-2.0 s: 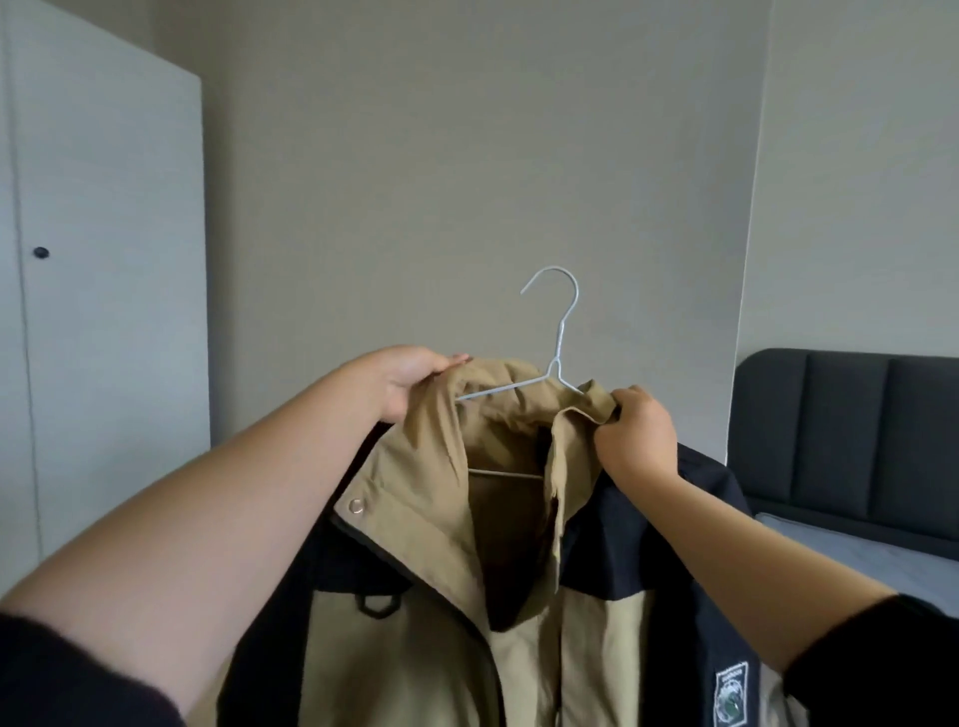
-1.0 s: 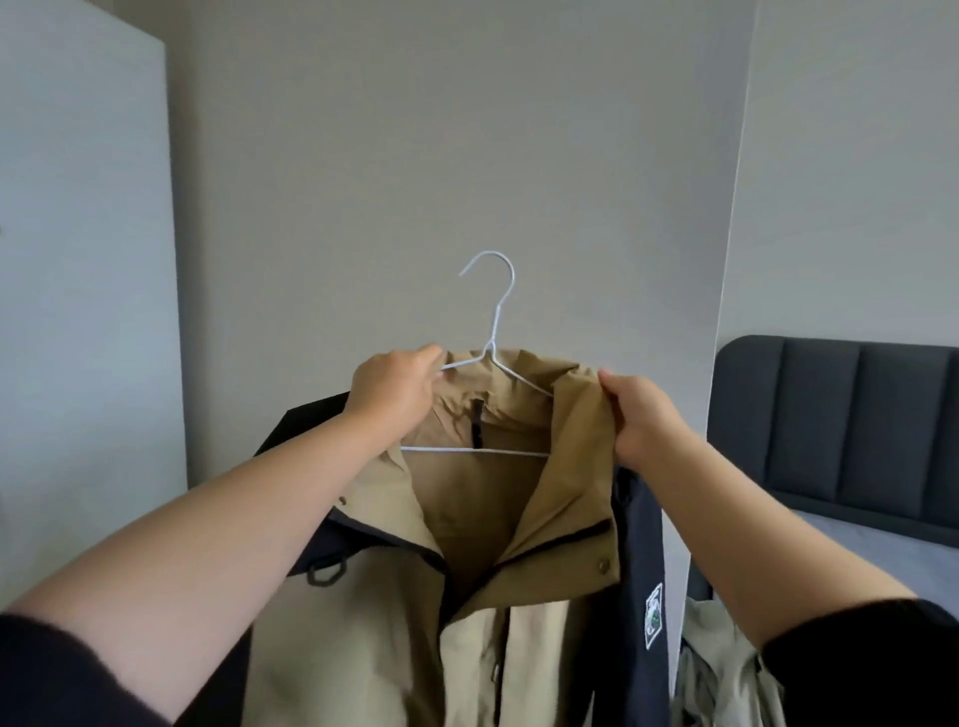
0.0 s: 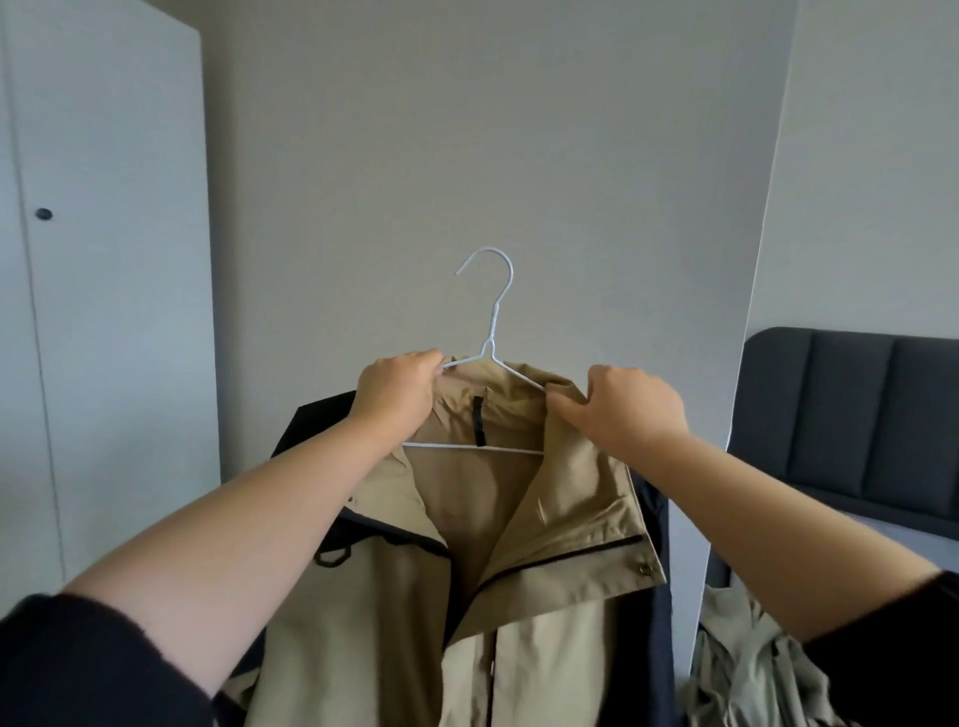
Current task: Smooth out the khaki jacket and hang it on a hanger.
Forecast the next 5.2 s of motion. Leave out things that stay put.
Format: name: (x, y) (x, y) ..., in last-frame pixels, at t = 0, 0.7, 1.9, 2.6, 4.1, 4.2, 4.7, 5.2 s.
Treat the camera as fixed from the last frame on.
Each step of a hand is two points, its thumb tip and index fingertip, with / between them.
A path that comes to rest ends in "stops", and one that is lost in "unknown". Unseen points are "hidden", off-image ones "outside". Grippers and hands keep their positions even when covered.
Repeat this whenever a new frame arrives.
khaki and black jacket: (465, 607) (469, 578) (751, 535) outside outside outside outside outside
white wire hanger: (489, 349) (478, 327) (831, 200) outside outside stops
left hand: (430, 363)/(423, 379) (418, 344)/(417, 353) (706, 260)/(673, 287) outside/(940, 493) outside outside outside outside
right hand: (556, 388)/(601, 406) (521, 405)/(519, 431) outside/(954, 267) outside outside outside outside outside

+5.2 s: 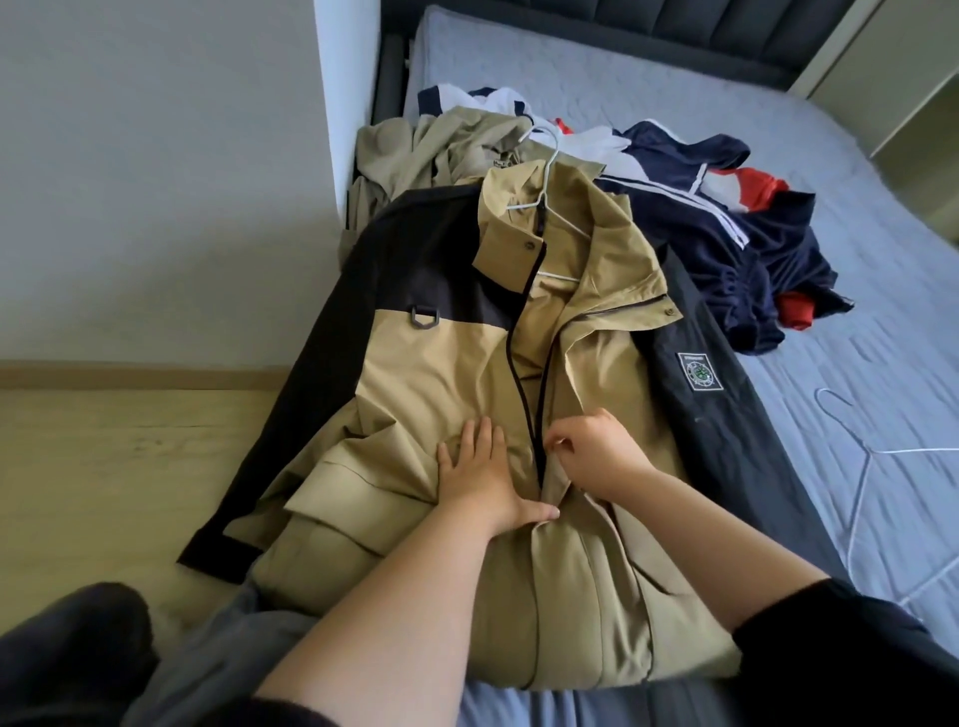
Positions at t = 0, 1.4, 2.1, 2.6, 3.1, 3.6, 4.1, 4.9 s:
left hand: (557, 506)/(494, 419) (561, 456)/(525, 458) (529, 475)/(507, 475) (561, 379)/(538, 395) (520, 399)/(510, 414) (549, 344)/(528, 352) (560, 327)/(532, 344) (487, 385)/(497, 384)
right hand: (563, 441)/(544, 446) (563, 417)/(565, 443) (593, 336)/(578, 351) (578, 346)/(578, 372) (582, 303)/(569, 329) (583, 290)/(569, 312) (572, 304)/(572, 337) (617, 242)/(596, 273)

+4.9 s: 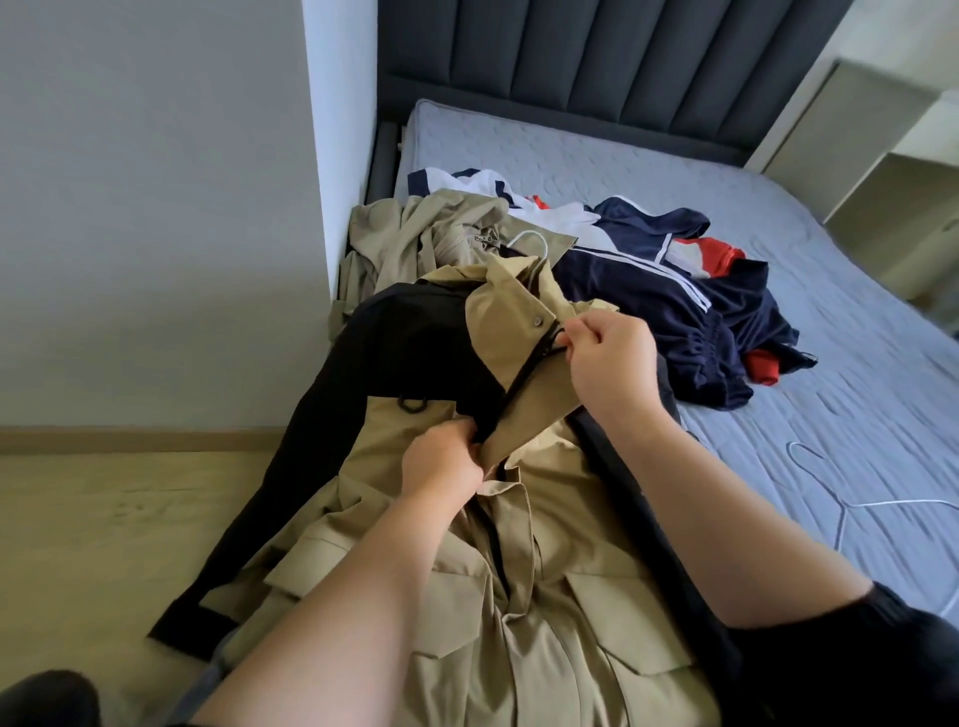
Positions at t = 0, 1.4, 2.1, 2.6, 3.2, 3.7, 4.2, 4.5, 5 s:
khaki and black jacket: (502, 495) (489, 471) (481, 461) (479, 462) (489, 445) (551, 462) (544, 494) (566, 494) (572, 506)
white wire hanger: (539, 252) (539, 252) (539, 252) (514, 262) (538, 255) (642, 204) (696, 200) (713, 206) (719, 200)
left hand: (466, 447)/(476, 445) (478, 349)/(455, 320) (461, 387)/(467, 372) (459, 395)/(467, 408) (498, 375)/(497, 369) (536, 301)/(521, 260) (496, 311)/(455, 310) (504, 304)/(473, 311) (526, 299)/(503, 307)
right hand: (577, 317)/(559, 345) (509, 308)/(486, 292) (525, 313)/(514, 309) (505, 270)/(534, 257) (550, 223)/(549, 248) (603, 155)/(616, 169) (628, 102)/(643, 125) (631, 90)/(641, 124) (633, 68)/(650, 110)

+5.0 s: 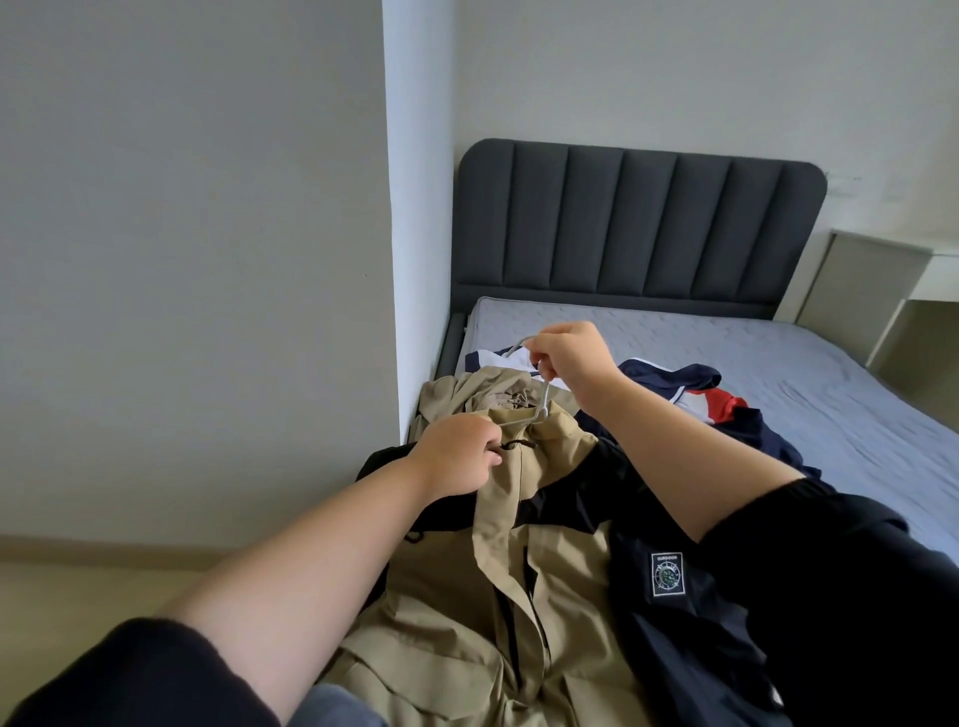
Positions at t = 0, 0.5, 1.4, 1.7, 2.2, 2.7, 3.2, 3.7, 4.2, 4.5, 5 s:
khaki and black jacket: (517, 577) (521, 570) (484, 497) (372, 400) (27, 328) outside outside outside outside outside outside
white wire hanger: (542, 409) (558, 395) (440, 276) (273, 136) outside outside outside outside outside outside outside
left hand: (496, 450)/(478, 455) (467, 430)/(444, 447) (439, 294)/(408, 316) (274, 155)/(228, 179) outside outside outside outside outside outside outside
right hand: (529, 343)/(533, 363) (556, 334)/(581, 335) (528, 292)/(531, 315) (406, 174)/(419, 193) (100, 35)/(130, 92) outside outside outside outside outside outside

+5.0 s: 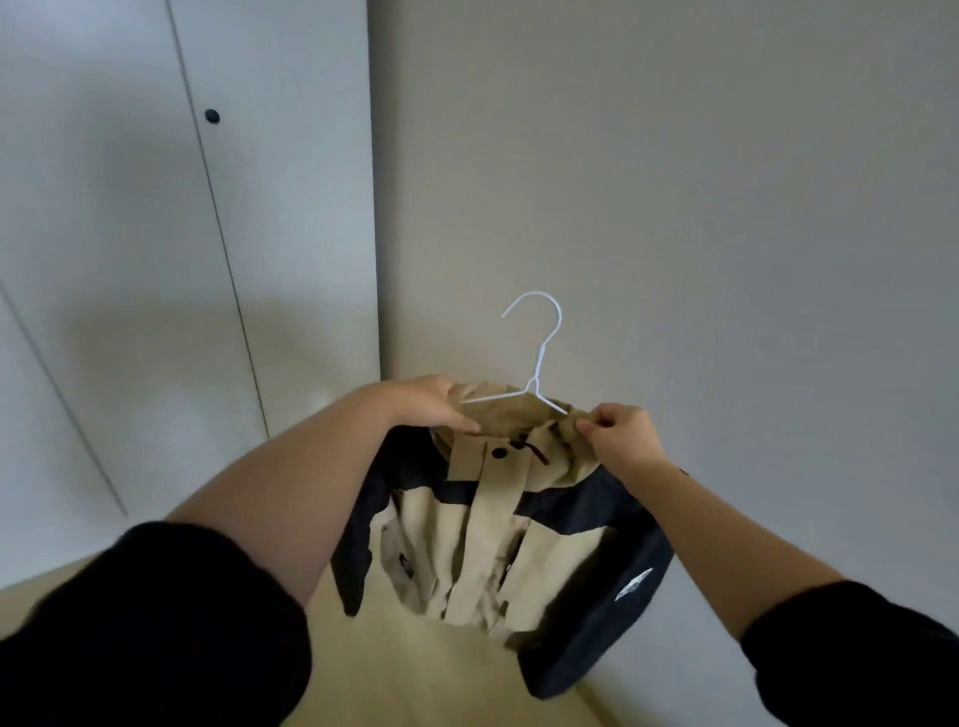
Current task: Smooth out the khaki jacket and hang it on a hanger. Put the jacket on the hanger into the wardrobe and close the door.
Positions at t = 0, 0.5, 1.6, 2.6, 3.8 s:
khaki and black jacket: (502, 532) (393, 397) outside outside (6, 286)
white wire hanger: (533, 384) (396, 155) outside outside (43, 212)
white wardrobe door with black knob: (120, 255) (120, 255) (120, 255) (45, 57) outside
left hand: (478, 431)/(469, 415) (394, 111)/(401, 99) outside outside (76, 174)/(56, 173)
right hand: (577, 424)/(580, 437) (455, 214)/(459, 234) (13, 188)/(14, 198) outside (180, 107)/(174, 116)

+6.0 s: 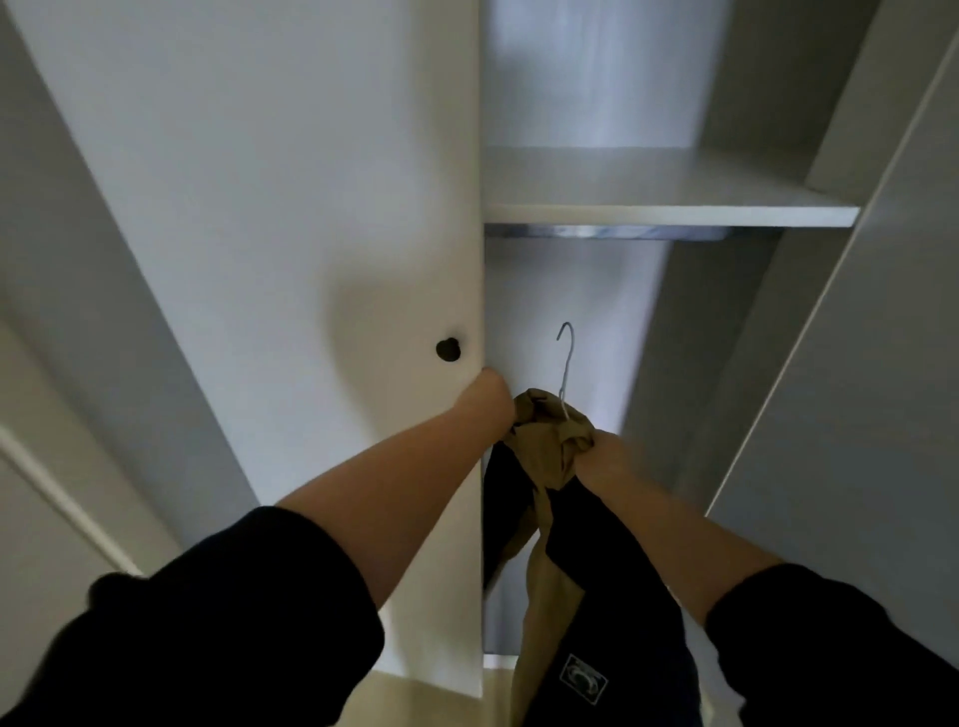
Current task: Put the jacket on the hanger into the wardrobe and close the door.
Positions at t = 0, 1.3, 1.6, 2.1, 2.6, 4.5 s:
khaki and black jacket: (577, 585) outside outside outside (408, 610) (330, 417)
white wire hanger: (563, 397) (232, 556) (228, 557) (408, 492) (465, 372) (320, 272)
white wardrobe door with black knob: (307, 270) (42, 390) outside stops
left hand: (489, 410)/(487, 411) outside/(71, 629) (124, 598)/(149, 532) (317, 554)/(323, 564) (360, 401)/(359, 426) (310, 324)/(312, 328)
right hand: (576, 443)/(575, 446) (280, 658)/(273, 654) (314, 683)/(276, 692) (504, 572)/(484, 581) (574, 464)/(550, 428) (384, 331)/(386, 327)

